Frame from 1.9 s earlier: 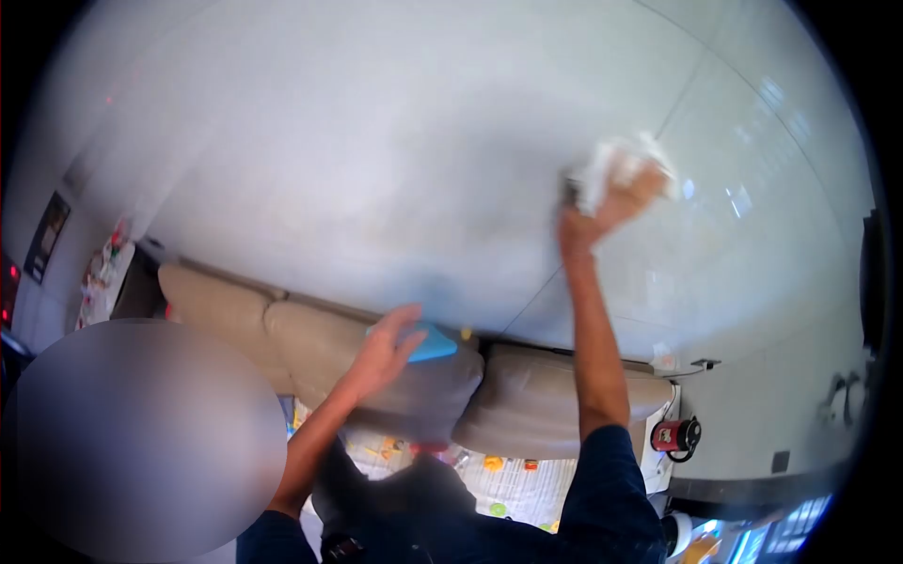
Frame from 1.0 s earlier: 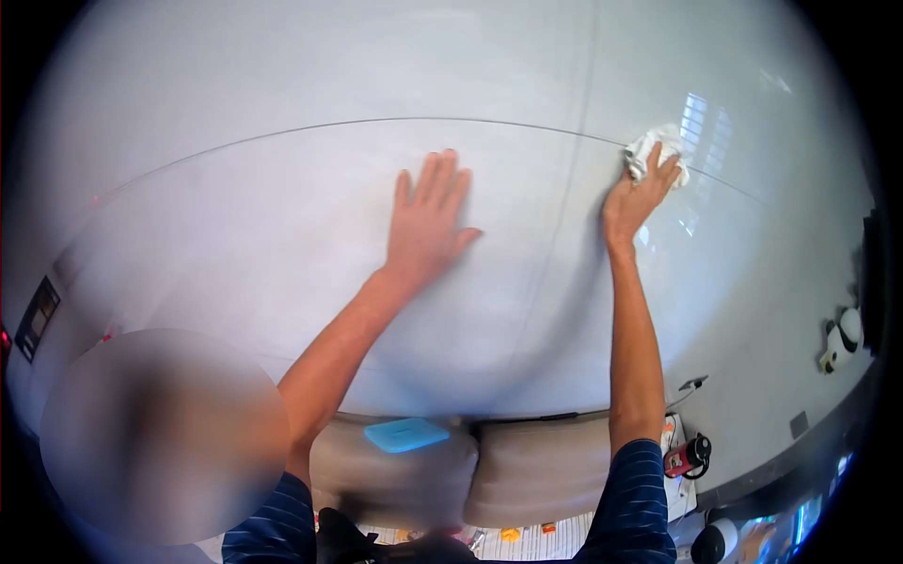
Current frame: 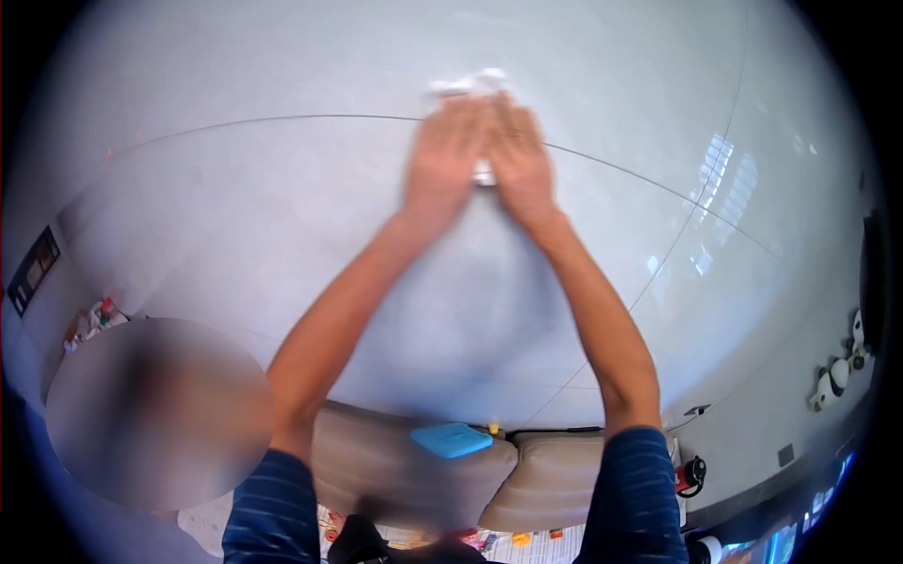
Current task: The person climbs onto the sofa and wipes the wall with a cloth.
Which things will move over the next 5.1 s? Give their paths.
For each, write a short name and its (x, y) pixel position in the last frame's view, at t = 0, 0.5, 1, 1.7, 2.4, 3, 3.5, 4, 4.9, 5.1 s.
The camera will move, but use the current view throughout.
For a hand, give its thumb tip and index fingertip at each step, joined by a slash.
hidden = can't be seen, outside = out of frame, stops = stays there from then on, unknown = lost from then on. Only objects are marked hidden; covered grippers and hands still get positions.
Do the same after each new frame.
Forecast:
white cloth: (476, 102) (586, 151) (224, 125) (440, 200) (351, 360) (551, 335) (386, 343) (553, 385) (404, 230) (385, 241)
left hand: (467, 150)/(484, 108) (568, 180)/(588, 162) (221, 164)/(218, 133) (442, 238)/(442, 216) (362, 375)/(356, 369) (549, 358)/(555, 342) (388, 360)/(393, 345) (552, 405)/(557, 393) (415, 279)/(408, 255) (384, 298)/(369, 280)
right hand: (493, 152)/(485, 119) (523, 176)/(546, 144) (230, 158)/(220, 134) (424, 248)/(438, 222) (364, 377)/(354, 370) (535, 359)/(546, 341) (399, 361)/(392, 343) (548, 409)/(550, 399) (430, 260)/(413, 244) (406, 252)/(385, 239)

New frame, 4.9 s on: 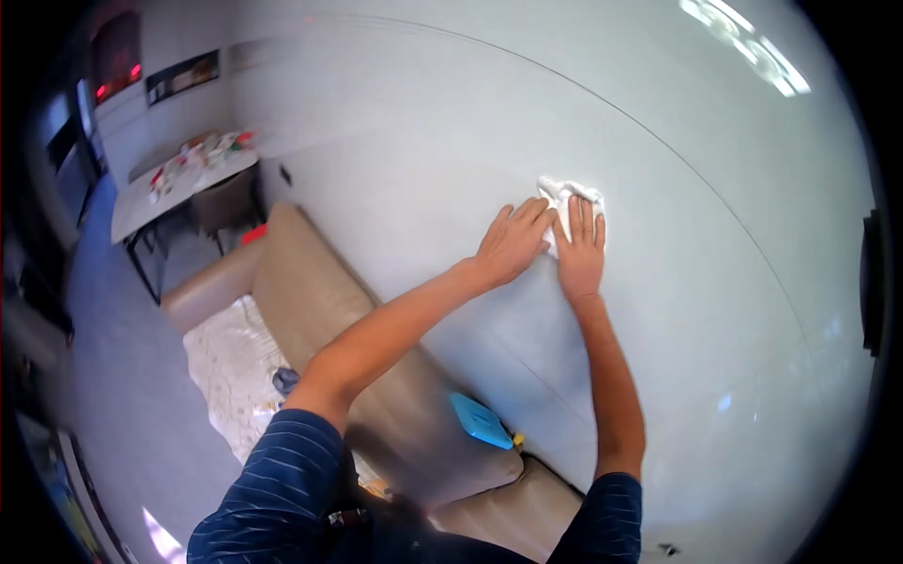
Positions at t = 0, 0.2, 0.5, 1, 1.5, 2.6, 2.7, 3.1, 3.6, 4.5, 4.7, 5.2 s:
white cloth: (569, 206) (549, 205) (651, 305) (687, 126) (446, 88) (478, 139) (475, 141) (447, 139) (470, 139) (427, 131) (432, 129) (447, 151)
left hand: (556, 250)/(562, 228) (520, 252)/(516, 230) (496, 348)/(501, 335) (439, 398)/(445, 387) (401, 351)/(405, 345) (284, 396)/(283, 398) (270, 406)/(269, 413) (257, 437)/(260, 443) (259, 428)/(262, 435) (240, 379)/(240, 387) (242, 295)/(241, 298) (304, 188)/(307, 188)
right hand: (574, 245)/(569, 223) (561, 225)/(549, 204) (651, 318)/(658, 299) (659, 146)/(682, 111) (463, 103)/(445, 79) (485, 147)/(484, 132) (482, 147)/(476, 130) (452, 147)/(447, 126) (489, 144)/(463, 127) (422, 146)/(431, 117) (423, 142)/(441, 117) (451, 146)/(459, 125)

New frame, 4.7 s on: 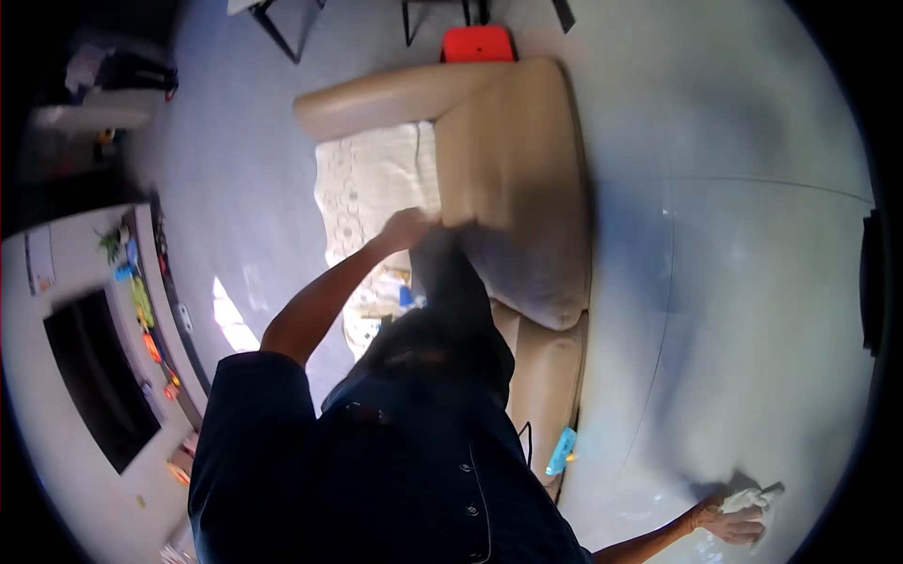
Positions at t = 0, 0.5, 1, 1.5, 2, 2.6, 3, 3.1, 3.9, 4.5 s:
white cloth: (751, 502) (737, 495) hidden hidden hidden hidden hidden (822, 169) (668, 348) (635, 412)
left hand: (429, 232)/(424, 229) (633, 182)/(634, 175) (749, 269)/(762, 266) (818, 427)/(830, 419) (840, 372)/(852, 368) unknown
right hand: (740, 493)/(764, 504) (753, 474)/(762, 501) unknown

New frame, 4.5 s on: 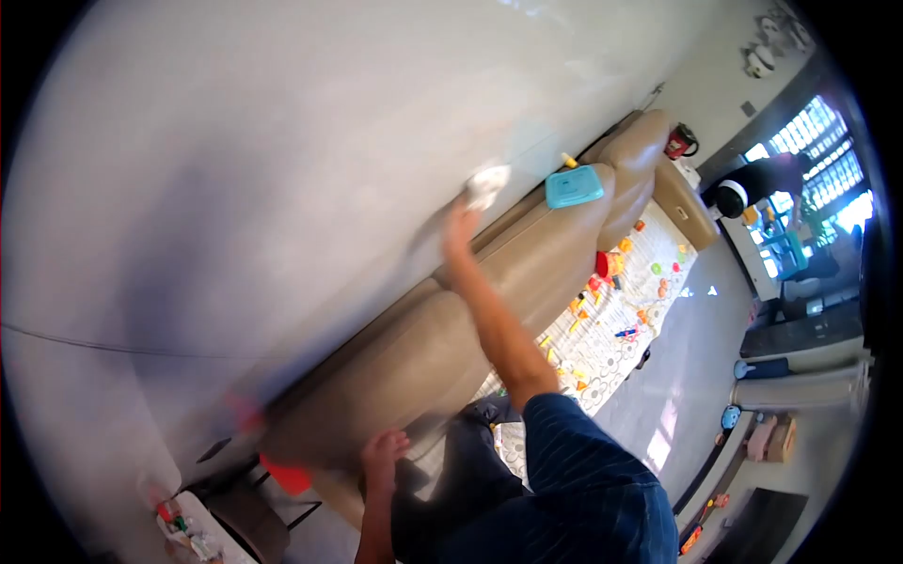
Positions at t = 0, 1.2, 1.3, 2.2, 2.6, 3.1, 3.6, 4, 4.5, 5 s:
white cloth: (485, 186) (187, 446) (182, 457) hidden hidden hidden hidden hidden hidden hidden
left hand: (387, 434)/(390, 429) (182, 477)/(182, 463) (181, 485)/(181, 470) (285, 537)/(288, 528) unknown
right hand: (460, 195)/(475, 186) (196, 452)/(198, 452) (192, 454)/(192, 454) unknown

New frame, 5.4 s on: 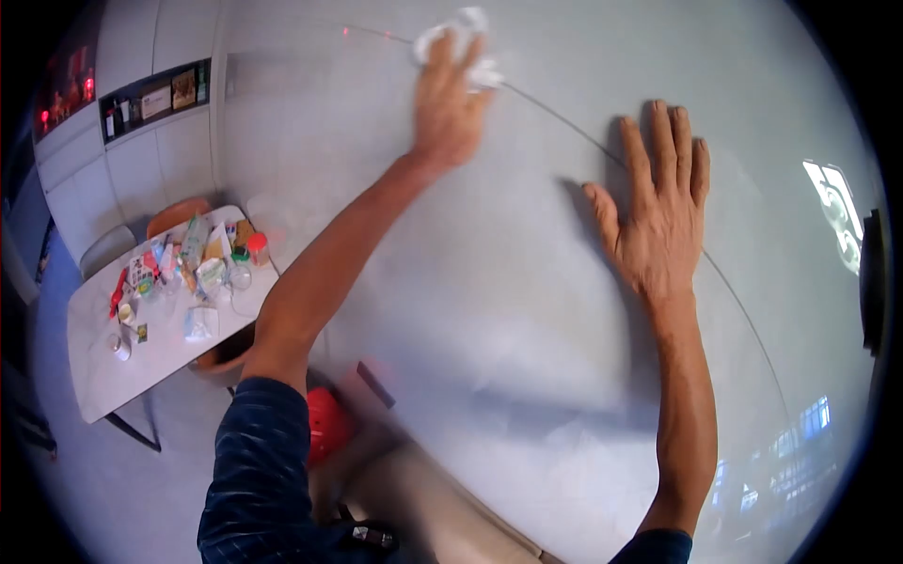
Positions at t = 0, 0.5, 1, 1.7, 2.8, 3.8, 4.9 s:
white cloth: (460, 51) (428, 201) (435, 398) (560, 441) (439, 530) outside outside
left hand: (481, 84)/(464, 37) (443, 196)/(427, 164) (452, 405)/(436, 394) (572, 447)/(556, 426) (418, 528)/(427, 518) outside outside
right hand: (593, 180)/(631, 121) (699, 386)/(728, 357) (687, 404)/(721, 372) (702, 437)/(731, 416) (725, 506)/(744, 487) (641, 501)/(667, 491) (534, 477)/(553, 446)

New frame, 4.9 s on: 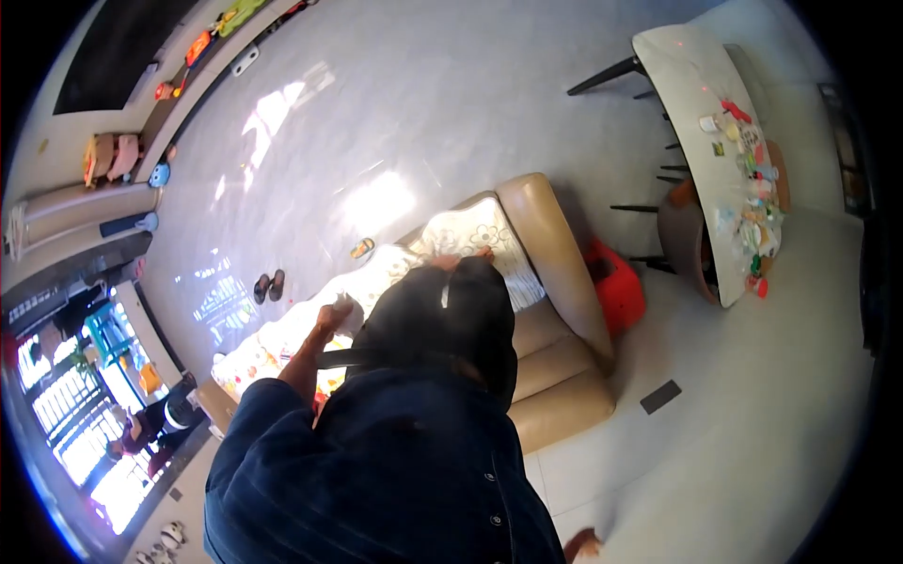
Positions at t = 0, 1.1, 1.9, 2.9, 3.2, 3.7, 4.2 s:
white cloth: (348, 314) (342, 215) (356, 279) (354, 259) (309, 270) (270, 259) (256, 292)
left hand: (351, 303)/(349, 307) (345, 223)/(338, 228) (357, 274)/(362, 282) (352, 255)/(363, 260) (304, 273)/(308, 272) (266, 260)/(275, 258) (250, 287)/(260, 285)
right hand: (588, 516)/(605, 530) (578, 247)/(592, 246) (421, 129)/(429, 136) (315, 135)/(319, 136) (267, 159)/(273, 158) (203, 177)/(207, 174) (210, 216)/(213, 212)

